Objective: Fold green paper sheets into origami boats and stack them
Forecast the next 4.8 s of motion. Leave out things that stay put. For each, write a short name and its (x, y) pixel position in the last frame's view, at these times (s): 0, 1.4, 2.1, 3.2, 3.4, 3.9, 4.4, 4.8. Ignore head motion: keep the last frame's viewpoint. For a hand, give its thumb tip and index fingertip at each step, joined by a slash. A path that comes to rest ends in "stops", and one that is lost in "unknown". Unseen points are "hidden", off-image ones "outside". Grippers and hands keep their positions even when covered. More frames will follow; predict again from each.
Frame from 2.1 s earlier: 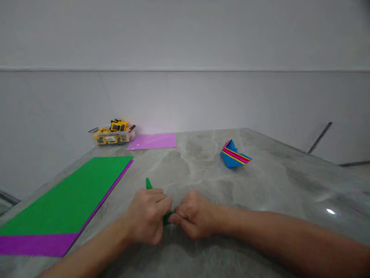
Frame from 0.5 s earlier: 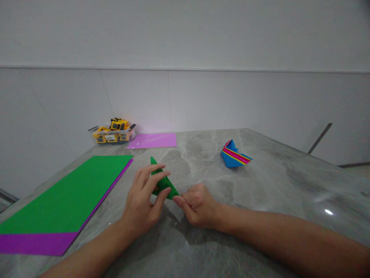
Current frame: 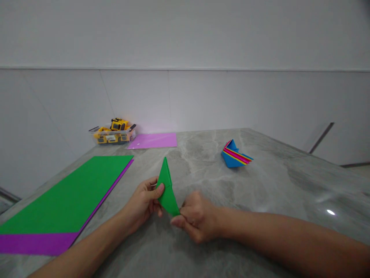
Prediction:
folded green origami paper: (167, 189) (174, 191) (177, 182) (179, 185) (179, 187) (173, 200) (169, 203) (167, 215)
left hand: (170, 187)/(171, 186) (174, 193)/(172, 201) (177, 198)/(174, 227) (176, 196)/(176, 213) (175, 195)/(175, 212) (174, 181)/(179, 204) (171, 181)/(162, 201) (166, 180)/(156, 201)
right hand: (172, 224)/(189, 231) (162, 238)/(186, 231) (172, 202)/(191, 222) (175, 189)/(189, 207) (175, 189)/(184, 210) (164, 206)/(181, 223) (172, 202)/(190, 229) (168, 221)/(187, 243)

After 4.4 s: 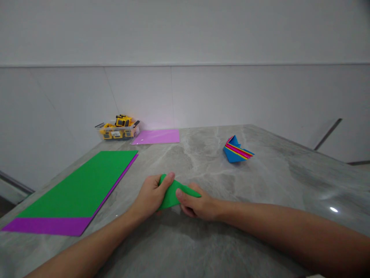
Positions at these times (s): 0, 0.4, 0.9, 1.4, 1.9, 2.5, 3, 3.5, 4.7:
folded green origami paper: (173, 193) (172, 203) (170, 213) (165, 197) (168, 185) (171, 195) (178, 210) (176, 195) (170, 182)
left hand: (174, 173)/(166, 192) (170, 172)/(161, 191) (173, 177)/(163, 196) (165, 170)/(154, 188) (172, 183)/(170, 186) (175, 174)/(174, 185) (184, 184)/(181, 202) (177, 180)/(173, 195) (166, 170)/(164, 185)
right hand: (176, 191)/(192, 216) (173, 207)/(190, 227) (172, 234)/(194, 232) (173, 206)/(187, 224) (180, 182)/(189, 194) (178, 179)/(188, 195) (183, 193)/(200, 206) (176, 189)/(187, 207) (170, 208)/(181, 226)

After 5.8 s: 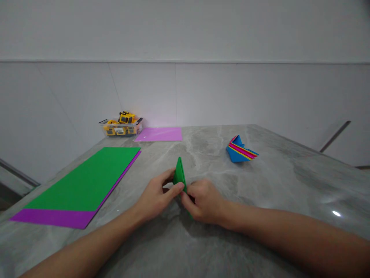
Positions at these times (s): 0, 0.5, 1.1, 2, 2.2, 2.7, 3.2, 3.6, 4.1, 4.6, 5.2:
folded green origami paper: (180, 179) (178, 187) (178, 188) (178, 190) (176, 191) (176, 190) (183, 184) (182, 179) (180, 180) (181, 184) (181, 185)
left hand: (184, 185)/(185, 173) (182, 185)/(186, 171) (186, 195)/(191, 175) (177, 195)/(190, 176) (176, 194)/(189, 177) (175, 187)/(184, 177) (181, 210)/(185, 168) (185, 195)/(180, 165) (173, 194)/(179, 174) (170, 193)/(174, 185) (171, 196)/(175, 187)
right hand: (182, 194)/(188, 205) (182, 190)/(178, 179) (182, 190)/(176, 173) (185, 188)/(177, 171) (184, 188)/(177, 173) (182, 191)/(176, 188) (190, 173)/(180, 184) (185, 181)/(179, 191) (178, 199)/(173, 194) (176, 204)/(178, 205) (175, 203)/(180, 206)

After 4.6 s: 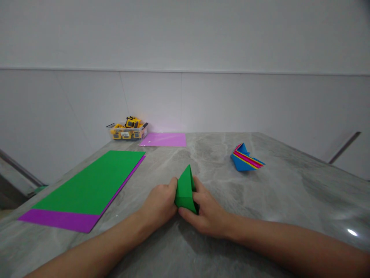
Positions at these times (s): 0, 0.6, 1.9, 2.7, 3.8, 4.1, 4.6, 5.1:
left hand: (174, 199)/(178, 192) (176, 203)/(179, 193) (182, 186)/(189, 173) (177, 190)/(189, 185) (179, 190)/(187, 179) (176, 184)/(182, 174) (187, 189)/(190, 180) (186, 187)/(189, 185)
right hand: (181, 212)/(183, 212) (180, 211)/(185, 214) (192, 194)/(182, 171) (194, 192)/(180, 177) (194, 190)/(178, 177) (193, 185)/(181, 178) (191, 187)/(183, 179) (189, 188)/(183, 174)

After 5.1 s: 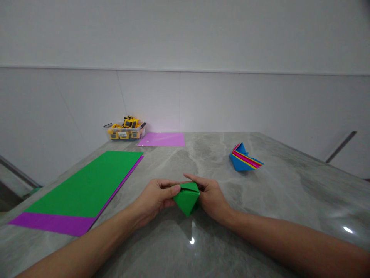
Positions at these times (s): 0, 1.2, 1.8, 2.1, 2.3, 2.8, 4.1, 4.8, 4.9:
folded green origami paper: (187, 198) (186, 208) (183, 198) (181, 196) (181, 195) (181, 195) (180, 190) (177, 195) (176, 197)
left hand: (183, 188)/(187, 186) (190, 221)/(183, 220) (190, 206)/(182, 213) (188, 203)/(181, 209) (186, 203)/(181, 206) (185, 203)/(184, 205) (179, 179)/(178, 188) (178, 178)/(171, 192) (178, 177)/(168, 194)
right hand: (187, 188)/(181, 175) (191, 183)/(176, 191) (184, 201)/(178, 187) (182, 197)/(180, 185) (183, 194)/(184, 187) (184, 191)/(187, 190) (179, 201)/(181, 202) (180, 206)/(193, 218) (178, 208)/(191, 217)

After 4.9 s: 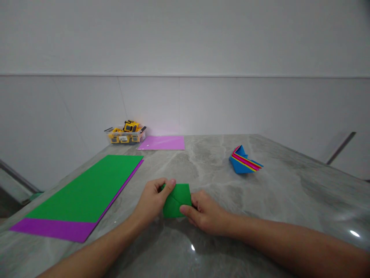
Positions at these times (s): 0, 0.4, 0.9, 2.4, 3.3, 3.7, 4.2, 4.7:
folded green origami paper: (176, 201) (172, 216) (171, 218) (178, 206) (184, 196) (180, 201) (172, 224) (176, 232)
left hand: (179, 181)/(169, 197) (176, 178)/(161, 203) (179, 182)/(170, 206) (176, 180)/(169, 196) (180, 186)/(180, 195) (174, 186)/(170, 199) (180, 185)/(170, 209) (185, 191)/(174, 213)
right hand: (179, 212)/(192, 221) (177, 226)/(190, 234) (172, 226)/(185, 242) (180, 207)/(191, 219) (179, 216)/(188, 234) (182, 204)/(191, 218) (174, 225)/(185, 242) (179, 208)/(189, 225)

